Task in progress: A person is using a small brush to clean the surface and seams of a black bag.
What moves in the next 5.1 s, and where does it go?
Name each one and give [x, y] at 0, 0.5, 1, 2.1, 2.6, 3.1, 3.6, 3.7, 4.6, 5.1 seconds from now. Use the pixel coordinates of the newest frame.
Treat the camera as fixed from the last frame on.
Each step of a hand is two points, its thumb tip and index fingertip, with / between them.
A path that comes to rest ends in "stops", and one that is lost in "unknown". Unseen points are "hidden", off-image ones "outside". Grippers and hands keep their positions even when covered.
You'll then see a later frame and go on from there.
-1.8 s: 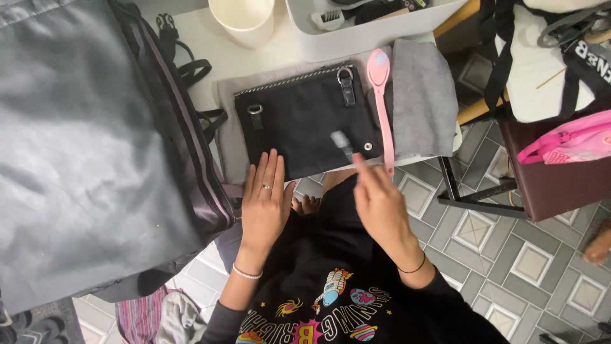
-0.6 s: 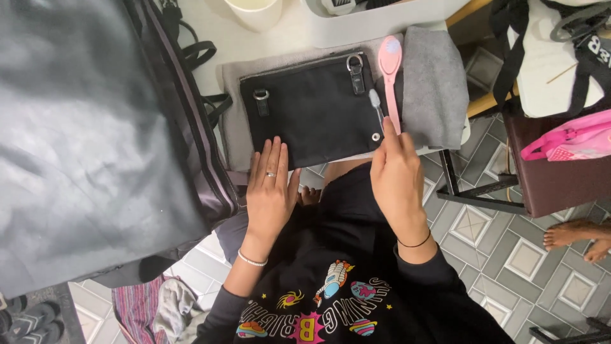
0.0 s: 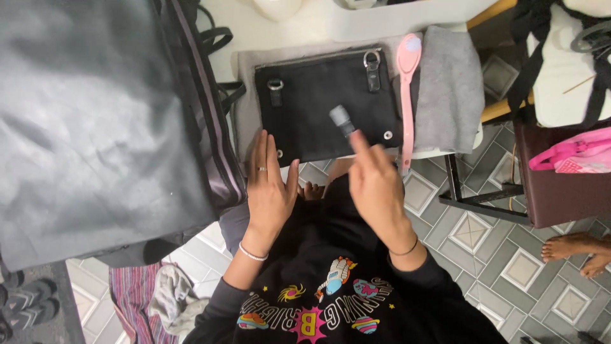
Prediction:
small gray toothbrush: [348, 129] [337, 125] [292, 139] [301, 148] [381, 135] [336, 85] [335, 61] [342, 61] [390, 92] [389, 87]
left hand: [298, 158]/[273, 135] [298, 177]/[278, 161] [281, 164]/[295, 169] [273, 166]/[292, 166] [286, 164]/[287, 176] [325, 130]/[301, 92] [324, 130]/[298, 89] [326, 133]/[300, 91] [341, 151]/[303, 98] [370, 116]/[361, 104]
right hand: [350, 167]/[342, 137] [344, 164]/[332, 137] [316, 162]/[296, 140] [324, 171]/[305, 148] [383, 169]/[376, 142] [349, 116]/[341, 91] [345, 97]/[339, 68] [348, 99]/[342, 69] [403, 123]/[395, 99] [397, 120]/[392, 93]

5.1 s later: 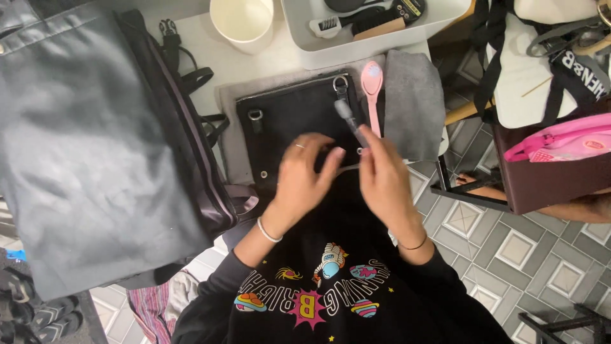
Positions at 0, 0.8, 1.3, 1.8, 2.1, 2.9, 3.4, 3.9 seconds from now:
small gray toothbrush: [353, 124] [303, 137] [302, 129] [306, 124] [302, 123] [308, 113] [310, 123] [308, 117]
pink long-handled brush: [373, 112] [392, 104] outside outside outside [348, 0] stops
left hand: [339, 150]/[332, 138] [302, 122]/[316, 138] [308, 121]/[320, 137] [312, 116]/[324, 133] [309, 115]/[322, 131] [308, 128]/[316, 116] [308, 153]/[279, 122] [308, 157]/[279, 124]
right hand: [363, 152]/[356, 130] [399, 121]/[398, 116] outside outside outside [324, 135]/[311, 113] [333, 138]/[316, 118] [332, 135]/[317, 112]

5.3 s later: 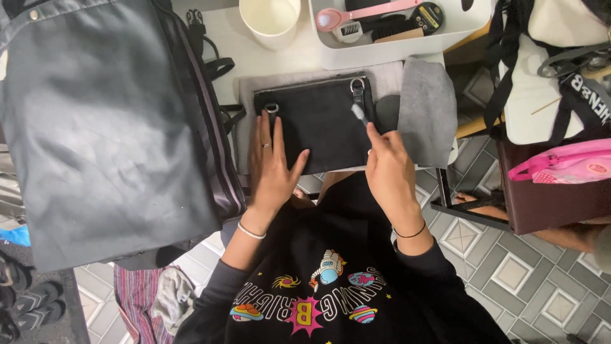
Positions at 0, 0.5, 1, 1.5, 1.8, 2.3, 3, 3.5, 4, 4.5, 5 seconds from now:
small gray toothbrush: [366, 122] [352, 104] [356, 136] [362, 143] [367, 134] [314, 153] [314, 139] [313, 140] [303, 130] [299, 132] [303, 139]
small black zippered bag: [315, 125] [316, 124] [319, 125] [317, 128] [316, 129] [321, 125] [322, 128] [322, 127] [327, 125] stops
left hand: [309, 150]/[277, 118] [307, 149]/[250, 112] [287, 134]/[262, 116] [278, 134]/[261, 119] [280, 143]/[260, 120] [264, 140]/[264, 117] [257, 139]/[273, 119] [265, 142]/[272, 119] [290, 145]/[278, 114] [286, 145]/[281, 115] [282, 142]/[279, 114]
right hand: [375, 146]/[367, 123] [362, 131]/[353, 108] [365, 160]/[359, 136] [374, 166]/[365, 146] [371, 159]/[363, 139] [324, 178]/[313, 159] [322, 165]/[310, 146] [326, 163]/[313, 145] [316, 155]/[304, 131] [312, 162]/[300, 135] [316, 168]/[306, 143]

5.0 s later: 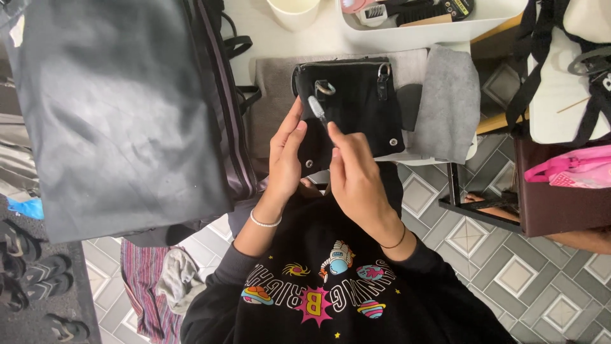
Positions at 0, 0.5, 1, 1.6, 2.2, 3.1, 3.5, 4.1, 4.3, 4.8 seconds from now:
small gray toothbrush: [326, 121] [339, 135] [343, 132] [352, 113] [368, 108] [374, 148] [398, 98] [393, 99] [394, 137] [402, 124]
small black zippered bag: [349, 112] [346, 113] [348, 115] [350, 115] [346, 115] [335, 115] stops
left hand: [302, 124]/[301, 96] [296, 123]/[296, 97] [296, 124]/[296, 97] [309, 121]/[303, 96] [298, 118]/[297, 94] [332, 122]/[319, 94] [372, 103]/[377, 68] [374, 106]/[372, 75] stops
right hand: [337, 152]/[329, 125] [344, 155]/[336, 138] [350, 151]/[344, 134] [362, 135]/[355, 117] [368, 128]/[363, 113] [389, 163]/[376, 146] [402, 122]/[400, 101] [396, 126]/[395, 101] [400, 163]/[399, 137] [410, 150]/[405, 126]

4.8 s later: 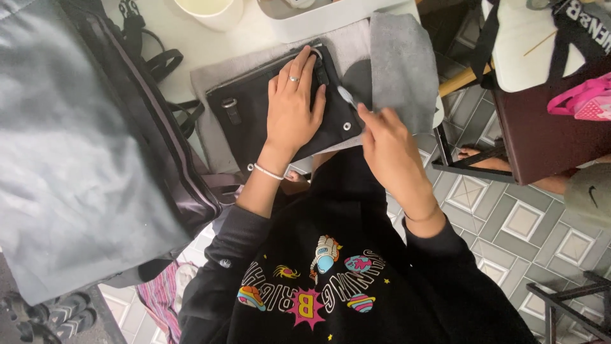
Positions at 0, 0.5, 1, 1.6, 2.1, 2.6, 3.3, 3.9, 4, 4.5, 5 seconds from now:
small gray toothbrush: [355, 105] [353, 107] [343, 109] [305, 108] [299, 128] [268, 169] [323, 130] [344, 99] [329, 110] [330, 113] [354, 97]
left hand: [323, 87]/[312, 54] [323, 86]/[313, 54] [321, 111]/[307, 76] [290, 171]/[266, 145] [254, 184]/[248, 185] [253, 191]/[243, 177] [248, 182]/[246, 180] [250, 181]/[247, 179] [250, 181]/[247, 177] [246, 174]/[243, 165] [246, 173]/[243, 161]
right hand: [368, 132]/[359, 108] [368, 136]/[359, 112] [361, 137]/[349, 114] [320, 136]/[305, 113] [319, 146]/[302, 128] [295, 176]/[275, 163] [333, 159]/[320, 139] [355, 125]/[343, 106] [347, 129]/[334, 110] [352, 131]/[333, 114] [366, 124]/[350, 106]

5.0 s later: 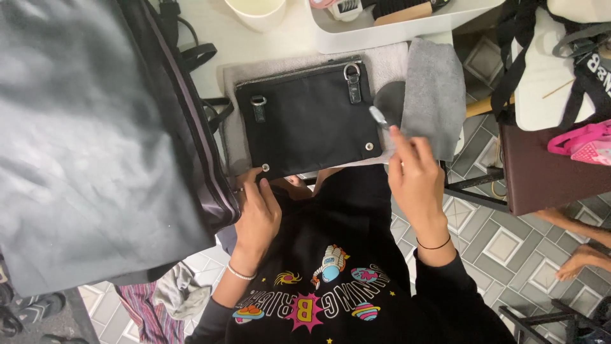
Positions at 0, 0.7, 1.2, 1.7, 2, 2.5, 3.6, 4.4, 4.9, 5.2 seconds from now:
small gray toothbrush: [387, 126] [352, 121] [303, 97] [332, 90] [338, 99] [287, 125] [288, 149] [293, 180] [307, 182] [318, 177]
left hand: [266, 187]/[265, 175] [262, 179]/[254, 160] [256, 177]/[248, 150] [257, 180]/[249, 153] [256, 185]/[247, 157] [265, 170]/[253, 151] [254, 160]/[255, 135] [226, 166]/[251, 133] [231, 166]/[253, 136] [268, 162]/[303, 153]
right hand: [395, 154]/[382, 135] [366, 150]/[352, 127] [320, 124]/[301, 105] [341, 117]/[327, 97] [356, 121]/[344, 100] [301, 146]/[287, 126] [310, 168]/[292, 151] [316, 198]/[295, 188] [324, 200]/[309, 185] [332, 195]/[321, 179]

